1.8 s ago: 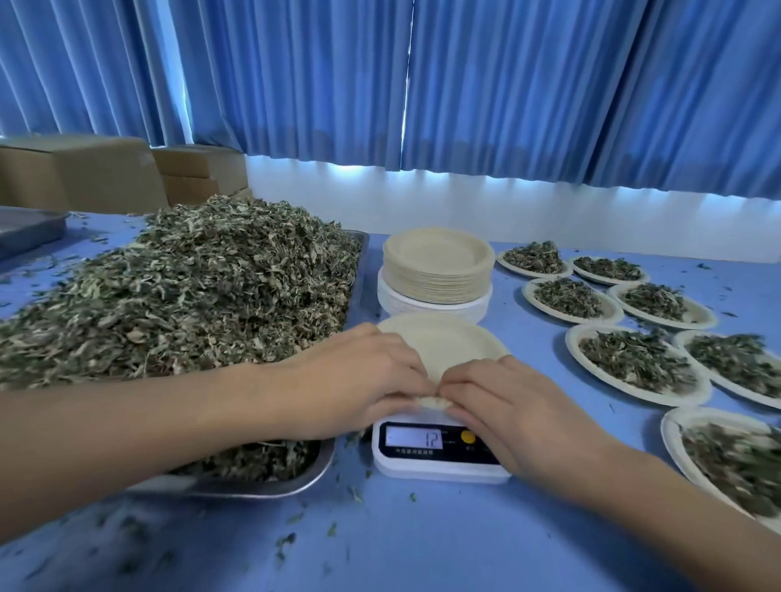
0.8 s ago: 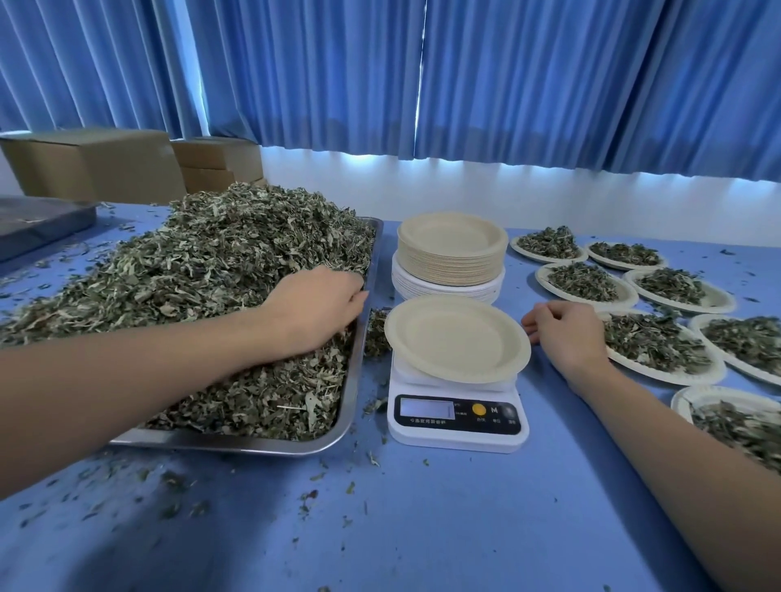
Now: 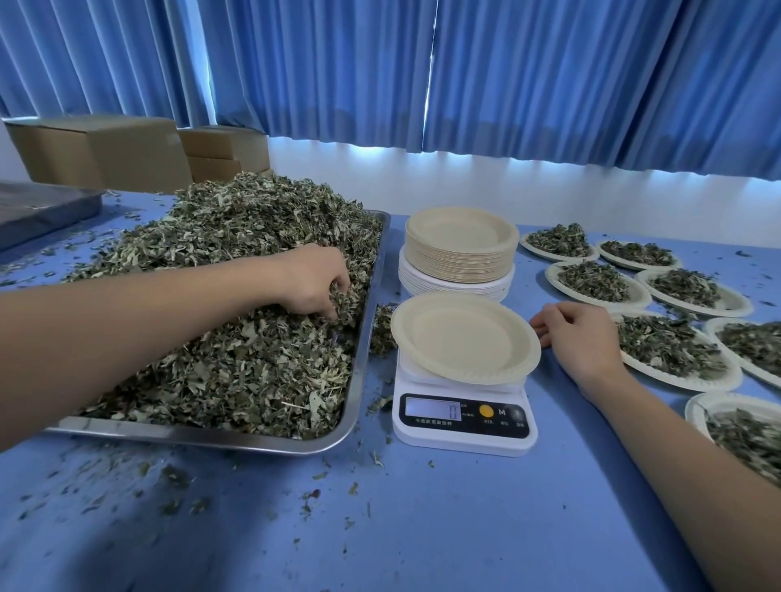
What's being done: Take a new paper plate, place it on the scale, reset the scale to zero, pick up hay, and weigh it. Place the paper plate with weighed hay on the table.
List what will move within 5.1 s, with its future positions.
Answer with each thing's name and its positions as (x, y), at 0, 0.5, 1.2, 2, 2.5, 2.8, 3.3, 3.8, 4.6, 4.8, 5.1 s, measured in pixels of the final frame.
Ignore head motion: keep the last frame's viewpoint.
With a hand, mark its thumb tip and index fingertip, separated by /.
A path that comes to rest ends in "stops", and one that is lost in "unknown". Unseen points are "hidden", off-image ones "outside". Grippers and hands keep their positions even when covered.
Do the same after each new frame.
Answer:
beige paper plate: (465, 337) (465, 337) (465, 337) (465, 337) (465, 337) (465, 337) (465, 337) (465, 337) (702, 319) (713, 275) (661, 250)
handful of dried hay: (338, 299) (375, 258) (447, 326) (447, 326) (447, 326) (447, 326) (447, 326) (447, 326) (681, 317) (694, 276) (649, 252)
left hand: (343, 315)/(346, 285) (372, 264)/(379, 254) (353, 269)/(368, 252) (360, 282)/(365, 259) (352, 292)/(366, 269) (366, 281)/(362, 261) (367, 267)/(356, 258) (392, 268)/(378, 281) (624, 297)/(625, 285) (645, 266)/(639, 265) (604, 239)/(597, 237)
right hand: (551, 306)/(533, 327) (548, 306)/(532, 328) (543, 307)/(526, 329) (540, 309)/(527, 331) (541, 308)/(527, 331) (542, 308)/(528, 332) (542, 308)/(528, 332) (526, 298)/(528, 324) (768, 319)/(771, 330) (774, 261)/(779, 270) (708, 242)/(709, 252)

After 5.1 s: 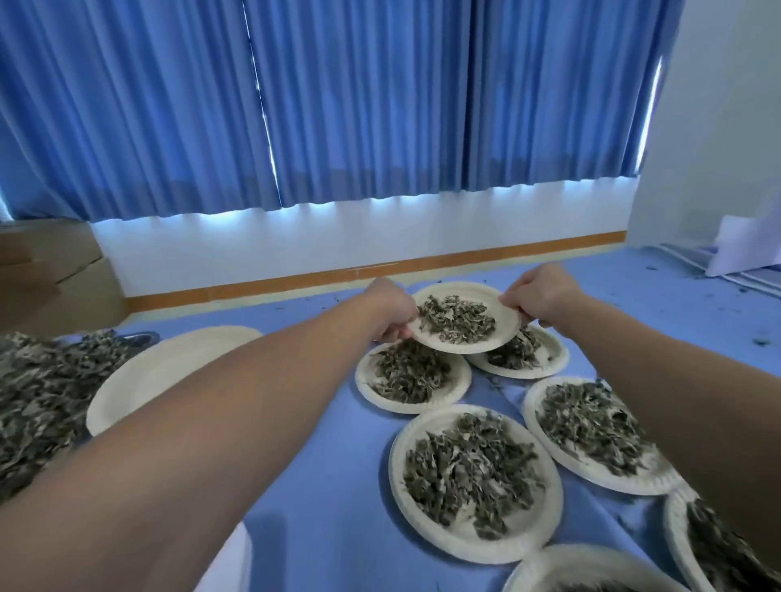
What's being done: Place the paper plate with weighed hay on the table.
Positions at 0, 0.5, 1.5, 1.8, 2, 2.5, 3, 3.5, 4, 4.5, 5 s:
beige paper plate: (464, 317) (444, 327) stops
beige paper plate: hidden hidden (161, 388) (161, 388) (161, 388) (161, 388) (161, 388) (165, 388) (167, 385) (160, 371) (167, 363)
handful of dried hay: (456, 319) (437, 325) stops
left hand: (404, 318)/(399, 315) (377, 294)/(377, 302) (125, 437)/(145, 428) (123, 437)/(144, 426) (132, 439)/(148, 427) (136, 438)/(149, 428) (138, 439)/(149, 429) (134, 438)/(147, 429) (135, 438)/(152, 429) (115, 401)/(137, 393) (119, 391)/(142, 385)
right hand: (505, 297)/(510, 307) (432, 275)/(431, 289) (167, 429)/(174, 432) (160, 435)/(171, 432) (159, 430)/(174, 429) (162, 431)/(165, 433) (165, 439)/(172, 436) (156, 429)/(179, 432) (149, 441)/(166, 436) (118, 414)/(166, 406) (123, 378)/(175, 376)

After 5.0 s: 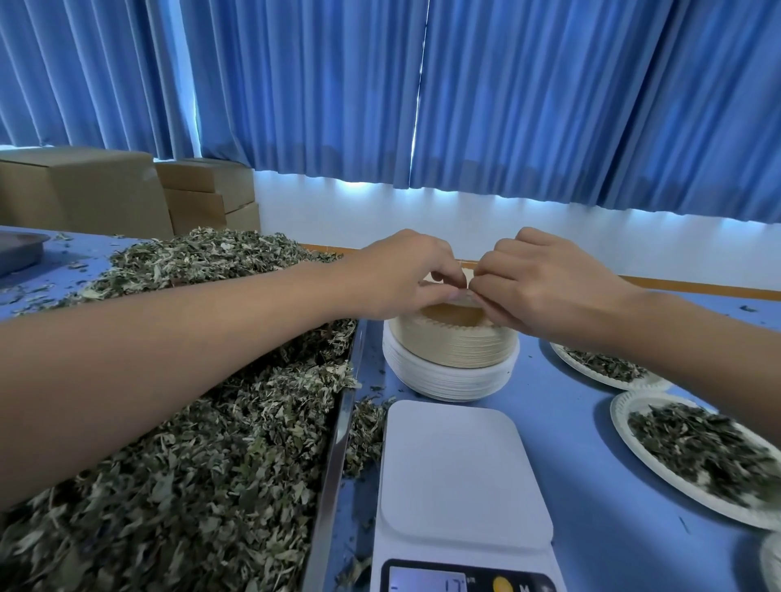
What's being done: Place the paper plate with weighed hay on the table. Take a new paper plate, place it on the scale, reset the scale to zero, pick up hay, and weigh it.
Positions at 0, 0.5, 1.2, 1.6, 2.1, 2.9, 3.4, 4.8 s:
beige paper plate: (458, 282) (463, 278) (469, 450) (455, 452) stops
handful of dried hay: hidden hidden hidden hidden hidden (315, 352) (392, 325) (451, 440)
left hand: (458, 289)/(461, 291) (447, 294)/(457, 298) (472, 537)/(479, 523) (389, 387)/(403, 386) (315, 430)/(332, 369) (290, 372)/(329, 348) (386, 352)/(414, 334) (314, 425)/(335, 395)
right hand: (477, 279)/(498, 290) (488, 283)/(485, 285) (563, 541)/(523, 522) (581, 456)/(565, 468) (577, 426)/(565, 470) (568, 468)/(584, 512) (572, 449)/(582, 493) (569, 447)/(577, 493)

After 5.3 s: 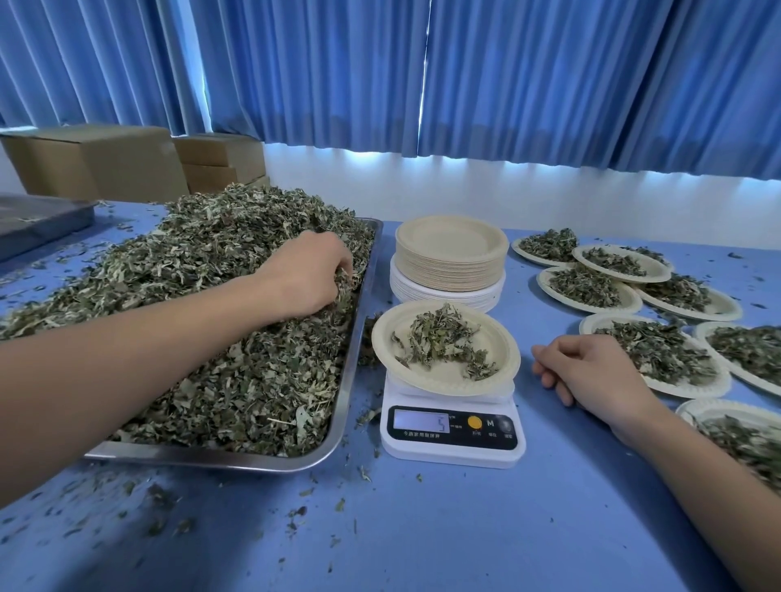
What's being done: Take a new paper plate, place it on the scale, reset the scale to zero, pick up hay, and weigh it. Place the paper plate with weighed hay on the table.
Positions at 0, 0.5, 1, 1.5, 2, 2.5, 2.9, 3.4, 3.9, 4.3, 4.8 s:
beige paper plate: (447, 348) (447, 348) (447, 348) (447, 348) (447, 348) (447, 348) (450, 349) (624, 301) (640, 262) (640, 266) (638, 257)
handful of dried hay: (443, 339) (443, 339) (443, 339) (443, 339) (443, 339) (443, 339) (445, 343) (610, 295) (630, 259) stops
pinch of dried hay: (343, 280) (418, 314) (423, 315) (423, 315) (423, 315) (423, 315) (426, 315) (589, 273) (615, 246) (620, 250) hidden
left hand: (316, 278)/(351, 269) (418, 307)/(441, 273) (324, 349)/(334, 328) (328, 319)/(343, 309) (340, 294)/(353, 294) (337, 301)/(346, 296) (402, 316)/(388, 322) (545, 279)/(551, 282) (581, 252)/(586, 248) (607, 255)/(594, 250) (574, 220)/(565, 226)
right hand: (536, 346)/(541, 378) (534, 346)/(540, 377) (534, 347)/(539, 378) (533, 348)/(539, 378) (534, 347)/(540, 377) (535, 342)/(538, 376) (513, 337)/(521, 327) (679, 291)/(676, 288) (682, 255)/(684, 254) (687, 262)/(680, 265) (592, 215)/(584, 223)

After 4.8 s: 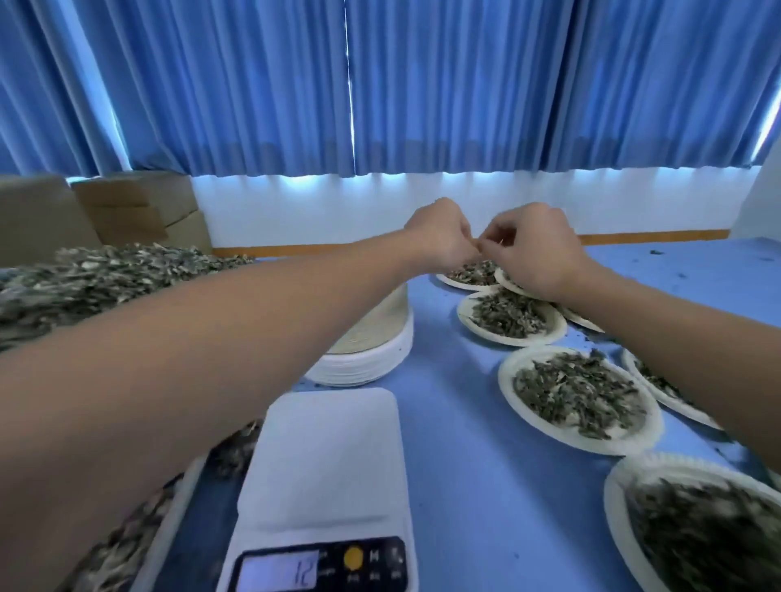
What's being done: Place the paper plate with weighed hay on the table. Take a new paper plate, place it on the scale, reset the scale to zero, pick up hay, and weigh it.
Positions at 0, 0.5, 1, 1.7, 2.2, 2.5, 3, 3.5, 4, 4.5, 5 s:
beige paper plate: hidden (327, 290) (324, 291) (327, 289) (324, 277) (304, 347) (295, 466) (338, 433) stops
handful of dried hay: hidden hidden hidden hidden hidden hidden hidden hidden (196, 376) (243, 345) (285, 441)
left hand: (472, 254)/(465, 260) (302, 321)/(317, 323) (293, 316)/(297, 327) (321, 304)/(332, 307) (320, 282)/(329, 282) (298, 387)/(309, 375) (226, 405)/(257, 402) (181, 448)/(199, 434) (184, 391)/(191, 353) (246, 365)/(257, 335) (182, 384)/(215, 363)
right hand: (491, 246)/(484, 255) (351, 308)/(342, 304) (340, 303)/(354, 323) (339, 311)/(352, 320) (348, 284)/(354, 277) (334, 381)/(341, 370) (348, 465)/(348, 444) (467, 367)/(447, 394) (453, 372)/(437, 405) (450, 373)/(436, 408) (447, 377)/(435, 411)

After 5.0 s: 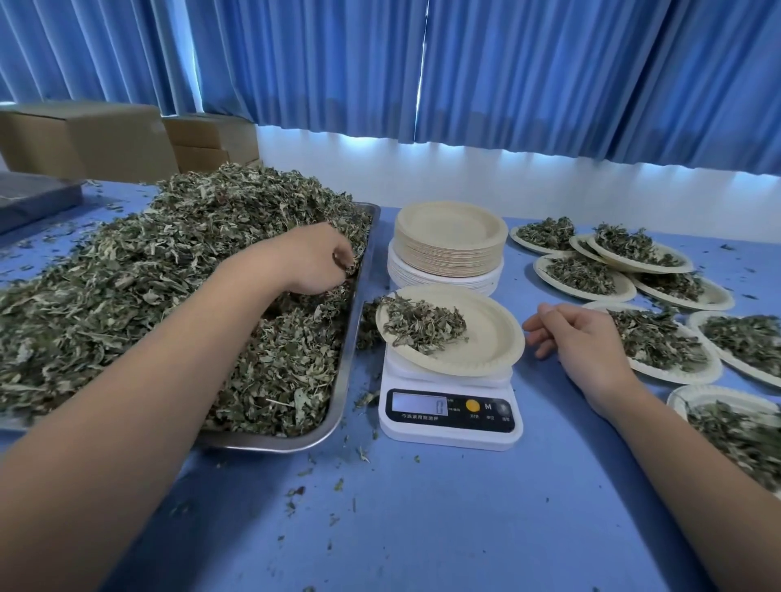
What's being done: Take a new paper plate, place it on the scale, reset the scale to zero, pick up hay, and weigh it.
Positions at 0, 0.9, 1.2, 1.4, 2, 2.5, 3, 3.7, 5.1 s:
pinch of dried hay: hidden (341, 289) (341, 263) (400, 249) (482, 329) stops
left hand: (339, 272)/(356, 264) (324, 286)/(338, 282) (331, 265)/(341, 256) (396, 254)/(402, 243) (341, 313)/(354, 286) (332, 333)/(331, 319) (338, 289)/(347, 286) (389, 267)/(425, 254) (340, 273)/(345, 266)

